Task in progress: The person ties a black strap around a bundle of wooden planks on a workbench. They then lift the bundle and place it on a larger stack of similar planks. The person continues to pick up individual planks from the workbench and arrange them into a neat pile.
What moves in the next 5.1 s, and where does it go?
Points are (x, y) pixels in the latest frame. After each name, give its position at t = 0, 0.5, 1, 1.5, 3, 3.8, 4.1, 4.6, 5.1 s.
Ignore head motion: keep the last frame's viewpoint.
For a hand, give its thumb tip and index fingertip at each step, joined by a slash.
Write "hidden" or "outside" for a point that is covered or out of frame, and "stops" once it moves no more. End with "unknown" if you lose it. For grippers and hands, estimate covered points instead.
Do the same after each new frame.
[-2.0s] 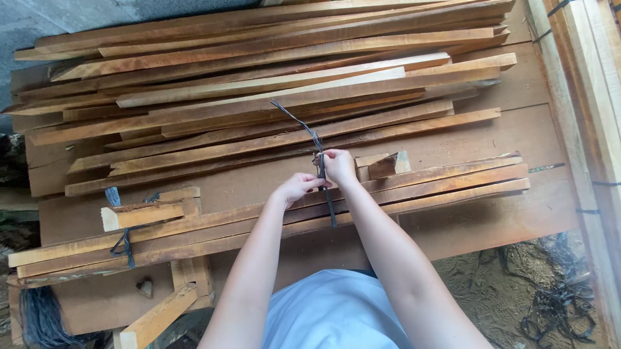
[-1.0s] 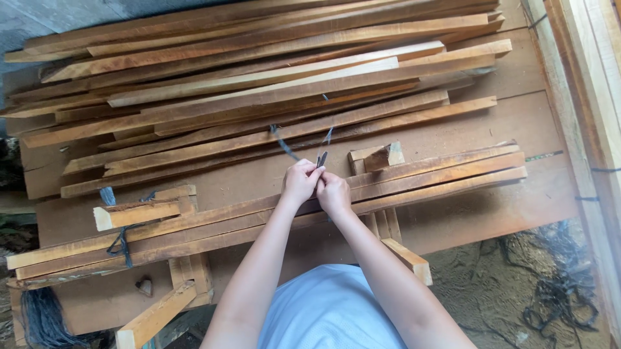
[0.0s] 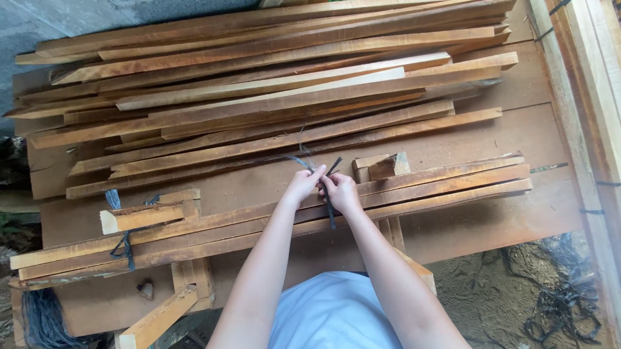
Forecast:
black strap: (324, 181) (325, 185) (324, 185) (324, 191) (321, 189) (324, 200) (325, 201) (327, 198) (325, 187)
left hand: (325, 168)/(323, 182) (322, 184)/(323, 188) (321, 186)/(323, 185) (322, 177)/(321, 184) (308, 160)/(311, 171) (305, 160)/(312, 167) (328, 159)/(324, 173) (325, 183)/(325, 195) (325, 175)/(324, 189)
right hand: (323, 177)/(321, 181) (327, 176)/(324, 182) (329, 190)/(323, 185) (331, 199)/(328, 204) (325, 194)/(321, 189) (325, 210)/(327, 214) (325, 211)/(329, 216) (326, 206)/(327, 211) (326, 195)/(325, 194)

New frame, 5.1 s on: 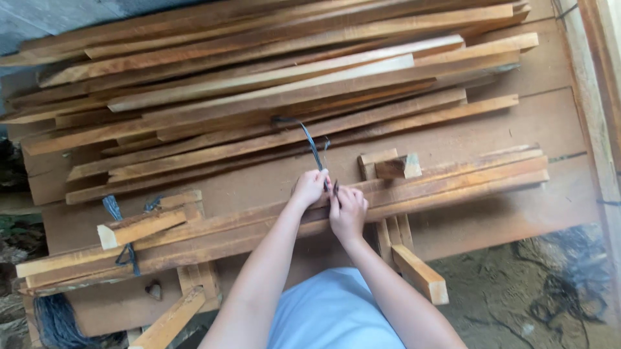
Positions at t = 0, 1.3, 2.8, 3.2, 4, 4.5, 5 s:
left hand: (329, 172)/(328, 187) (323, 174)/(327, 182) (316, 176)/(315, 185) (315, 183)/(327, 159) (326, 187)/(327, 183) (327, 182)/(327, 179) (327, 182)/(328, 181)
right hand: (330, 195)/(329, 194) (326, 195)/(325, 205) (320, 184)/(322, 186) (323, 181)/(324, 189) (328, 180)/(328, 186) (331, 188)/(338, 164) (329, 187)/(331, 184)

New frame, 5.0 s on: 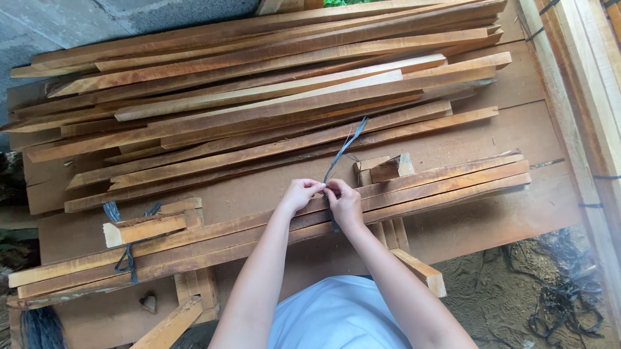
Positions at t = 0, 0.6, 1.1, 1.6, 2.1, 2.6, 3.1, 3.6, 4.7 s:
black strap: (326, 185) (329, 190) (326, 193) (328, 190) (328, 191) (329, 204) (330, 194) stops
left hand: (322, 188)/(323, 188) (319, 191)/(321, 189) (320, 188)/(322, 187) (320, 187)/(321, 187) (322, 185)/(323, 185) (323, 186)/(322, 184) (325, 177)/(322, 180) (323, 175)/(320, 177) (325, 193)/(324, 192)
right hand: (325, 192)/(327, 188) (324, 188)/(327, 192) (323, 190)/(326, 199) (323, 193)/(327, 191) (331, 191)/(335, 195) (337, 218)/(342, 219) (340, 194)/(335, 193) (339, 203)/(336, 204) (322, 171)/(324, 182)

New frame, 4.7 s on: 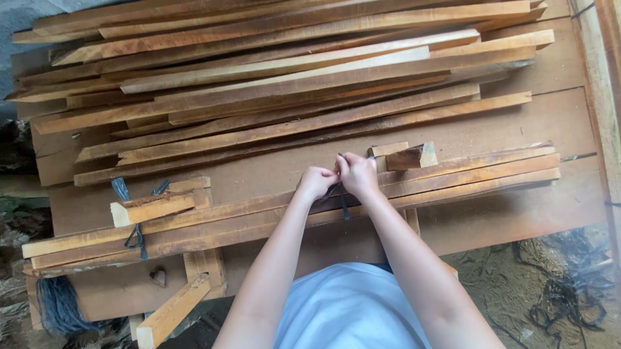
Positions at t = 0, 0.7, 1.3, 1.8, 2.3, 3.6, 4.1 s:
bundle of wooden planks: (296, 209) (296, 209) (296, 209) (296, 209) (282, 218) (298, 263) (295, 258)
black strap: (341, 184) (340, 182) (341, 186) (353, 209) stops
left hand: (337, 180)/(336, 179) (336, 178)/(336, 181) (339, 182)/(338, 183) (297, 200)/(284, 185) (286, 210)/(272, 209) (291, 252)/(279, 224) (292, 250)/(280, 221)
right hand: (337, 158)/(338, 169) (335, 156)/(335, 164) (336, 163)/(335, 171) (313, 177)/(320, 168) (282, 202)/(313, 202) (312, 259)/(319, 224) (312, 255)/(318, 220)

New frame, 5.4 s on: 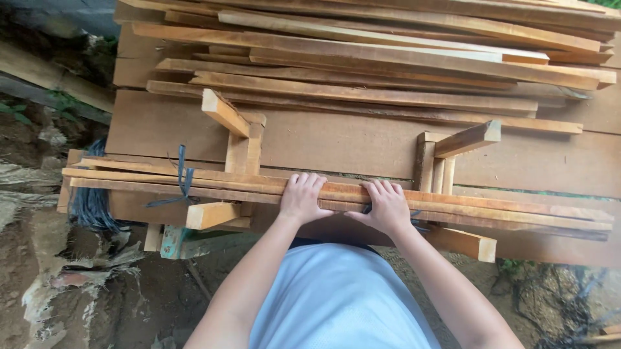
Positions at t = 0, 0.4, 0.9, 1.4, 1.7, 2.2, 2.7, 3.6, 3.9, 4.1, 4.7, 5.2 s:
bundle of wooden planks: (336, 197) (333, 196) (336, 209) (333, 167) (327, 164) (340, 169) (330, 173) (341, 175) (341, 172) (332, 171) (311, 163) (306, 165)
left hand: (331, 212)/(324, 180) (336, 208)/(325, 182) (306, 196)/(324, 209) (297, 159)/(308, 170) (297, 156)/(301, 169) (354, 199)/(344, 149) (349, 196)/(346, 152) (432, 159)/(395, 164) (417, 159)/(402, 156) (372, 177)/(373, 176) (225, 152)/(251, 169) (230, 153)/(254, 167)
right hand: (349, 214)/(362, 184) (345, 201)/(360, 190) (347, 210)/(353, 198) (337, 189)/(347, 145) (337, 188)/(344, 142) (398, 193)/(391, 202) (432, 181)/(417, 182) (445, 181)/(423, 181) (449, 171)/(419, 180) (430, 175)/(396, 191) (271, 148)/(284, 139) (267, 152)/(285, 155)

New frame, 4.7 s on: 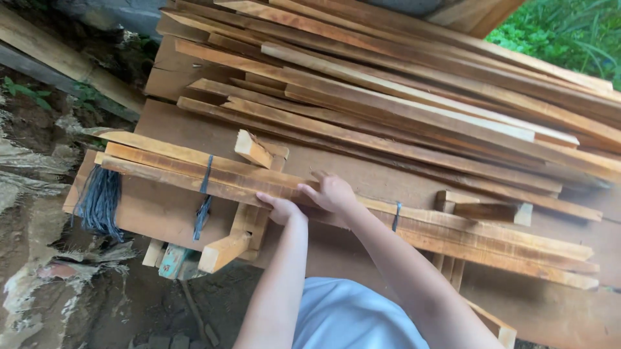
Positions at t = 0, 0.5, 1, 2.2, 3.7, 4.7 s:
bundle of wooden planks: (338, 208) (331, 208) (346, 211) (362, 248) (359, 248) (323, 243)
left hand: (257, 185)/(275, 201) (260, 184)/(278, 199) (263, 188)/(278, 200) (351, 267)/(356, 229) (358, 264)/(359, 232) (222, 263)/(237, 264)
right hand: (301, 187)/(314, 177) (295, 188)/(309, 190) (350, 204)/(370, 202) (395, 285)/(409, 244) (401, 276)/(422, 248) (275, 211)/(280, 204)

